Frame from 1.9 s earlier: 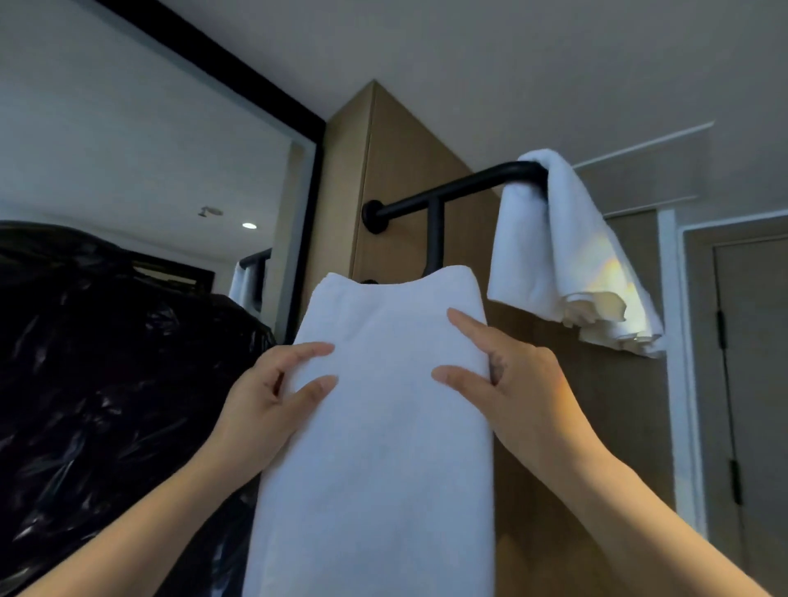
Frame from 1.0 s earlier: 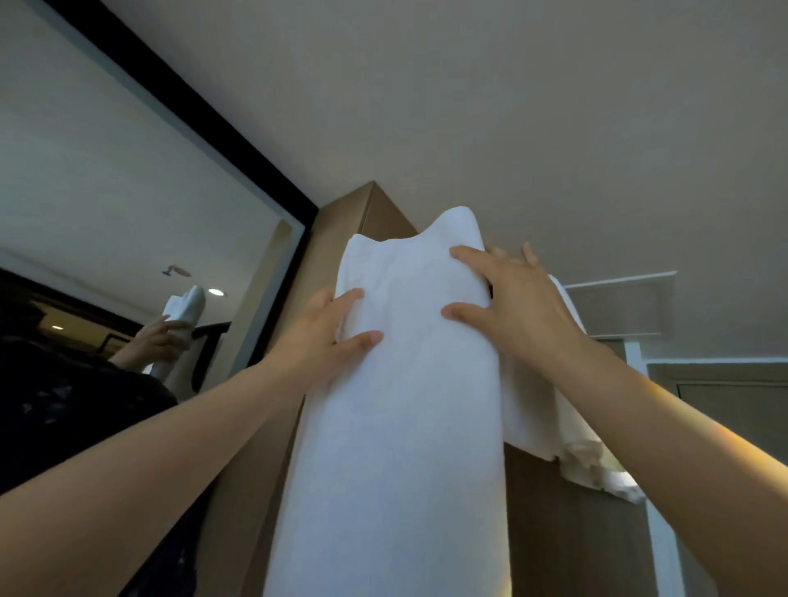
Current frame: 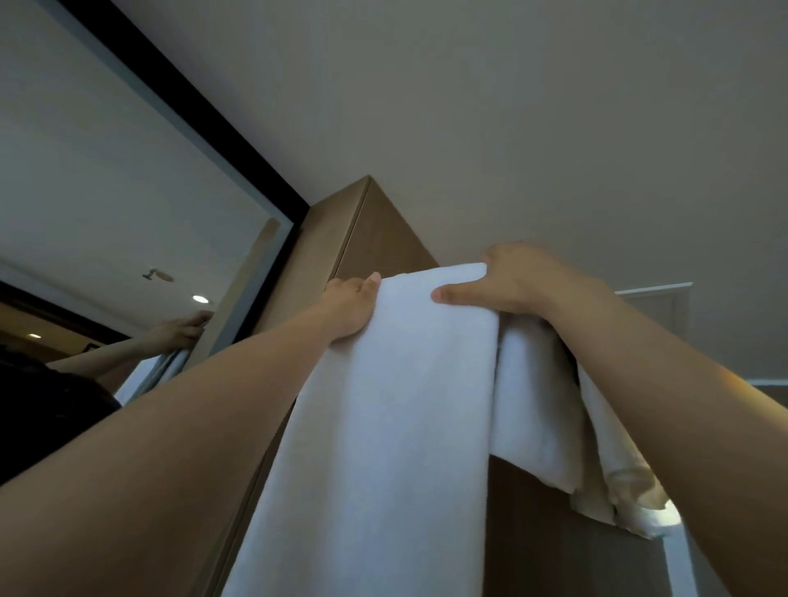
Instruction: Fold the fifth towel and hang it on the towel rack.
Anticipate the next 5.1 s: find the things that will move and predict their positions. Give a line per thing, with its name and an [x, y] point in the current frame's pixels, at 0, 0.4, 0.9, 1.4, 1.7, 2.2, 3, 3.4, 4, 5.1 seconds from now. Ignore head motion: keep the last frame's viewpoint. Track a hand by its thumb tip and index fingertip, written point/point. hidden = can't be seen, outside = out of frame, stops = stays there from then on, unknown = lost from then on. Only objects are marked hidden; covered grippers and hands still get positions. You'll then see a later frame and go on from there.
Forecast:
white folded towel: [392, 431] [390, 435] [373, 442] [376, 441] [357, 428] [390, 420] [392, 431] [426, 436] [414, 435] [398, 411]
left hand: [370, 272]/[367, 293] [347, 320]/[337, 349] [345, 361]/[342, 393] [342, 353]/[349, 382] [328, 323]/[330, 351] [398, 300]/[388, 270] [412, 295]/[414, 276] [401, 285]/[382, 265] [353, 330]/[347, 350] [354, 340]/[346, 354]
right hand: [433, 291]/[478, 280] [430, 290]/[483, 291] [452, 277]/[491, 250] [442, 278]/[475, 277] [437, 251]/[463, 268] [439, 257]/[460, 269] [455, 342]/[505, 292] [484, 291]/[476, 259] [490, 265]/[483, 242] [436, 281]/[475, 274]

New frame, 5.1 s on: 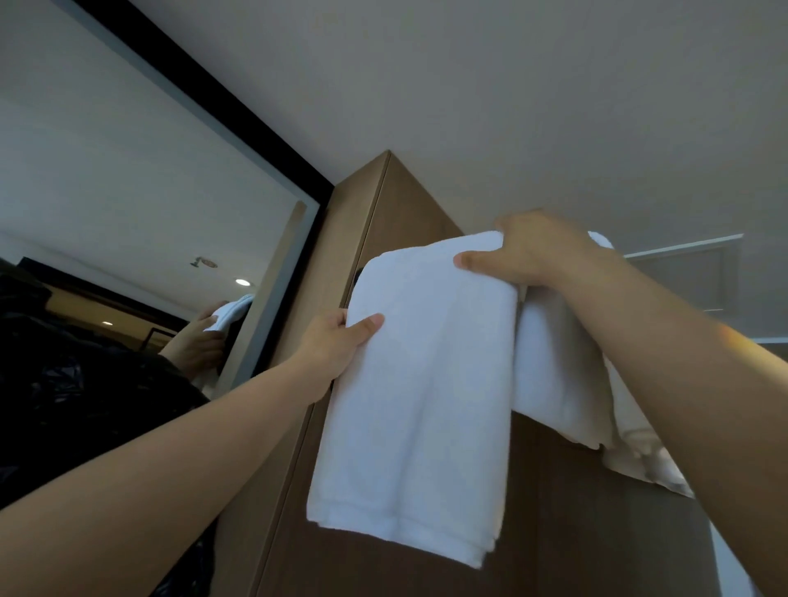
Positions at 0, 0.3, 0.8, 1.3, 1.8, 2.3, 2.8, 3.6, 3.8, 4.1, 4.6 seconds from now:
white folded towel: [425, 375] [408, 359] [407, 358] [423, 342] [420, 340] [425, 341] [436, 344] [459, 338] [462, 337] [457, 335] [441, 332]
left hand: [381, 313]/[375, 326] [378, 294]/[367, 305] [376, 294]/[363, 310] [364, 287]/[341, 276] [366, 293]/[356, 289] [467, 344]/[446, 284] [471, 349]/[440, 289] [499, 403]/[457, 308] [480, 396]/[453, 312] [466, 386]/[449, 308] [462, 383]/[444, 308]
right hand: [456, 253]/[496, 242] [457, 252]/[503, 242] [464, 286]/[508, 333] [492, 250]/[511, 272] [474, 250]/[496, 230] [483, 247]/[506, 239] [527, 322]/[501, 294] [590, 397]/[585, 359] [552, 409]/[562, 355] [518, 409]/[542, 369] [491, 403]/[537, 356]

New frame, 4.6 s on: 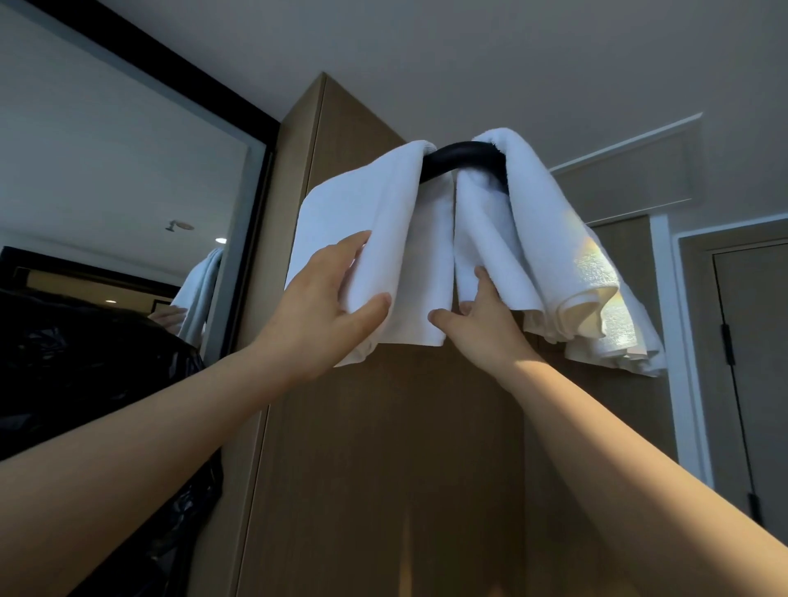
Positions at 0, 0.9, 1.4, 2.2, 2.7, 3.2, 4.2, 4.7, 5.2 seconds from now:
white folded towel: [372, 250] [366, 247] [383, 251] [372, 256] [373, 258] [371, 259] [375, 266] stops
left hand: [385, 290]/[365, 225] [357, 300]/[370, 238] [359, 304]/[334, 315] [389, 325]/[351, 350] [373, 336]/[406, 332] [310, 321]/[317, 364] [338, 338]/[346, 338] [338, 338]/[346, 341] [324, 272]/[315, 254]
right hand: [430, 309]/[476, 263] [403, 299]/[420, 290] [432, 323]/[432, 325] [417, 332]/[421, 347] [432, 276]/[431, 325] [406, 309]/[438, 318] [408, 323]/[425, 330] [388, 289]/[416, 283] [411, 203]/[436, 216]

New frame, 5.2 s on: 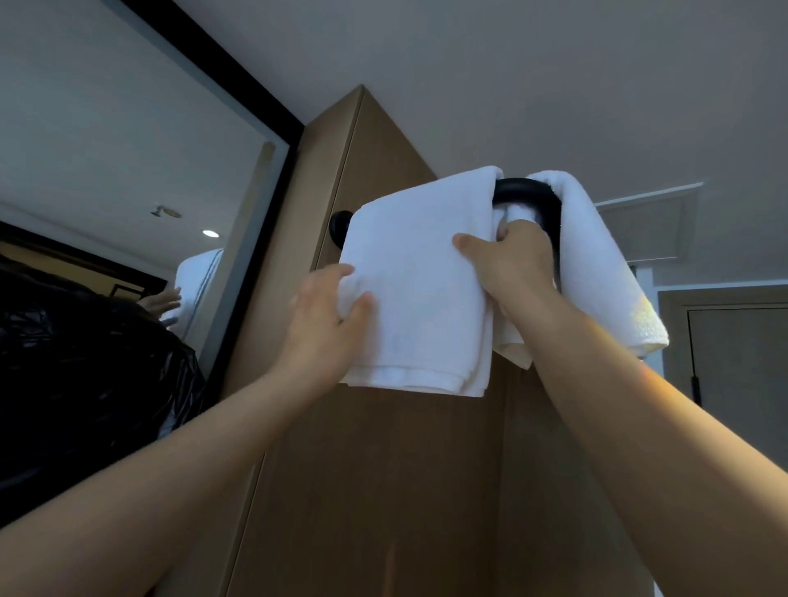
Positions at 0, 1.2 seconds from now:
left hand: [363, 288]/[351, 267] [400, 331]/[402, 296]
right hand: [458, 229]/[483, 245] [462, 296]/[496, 262]

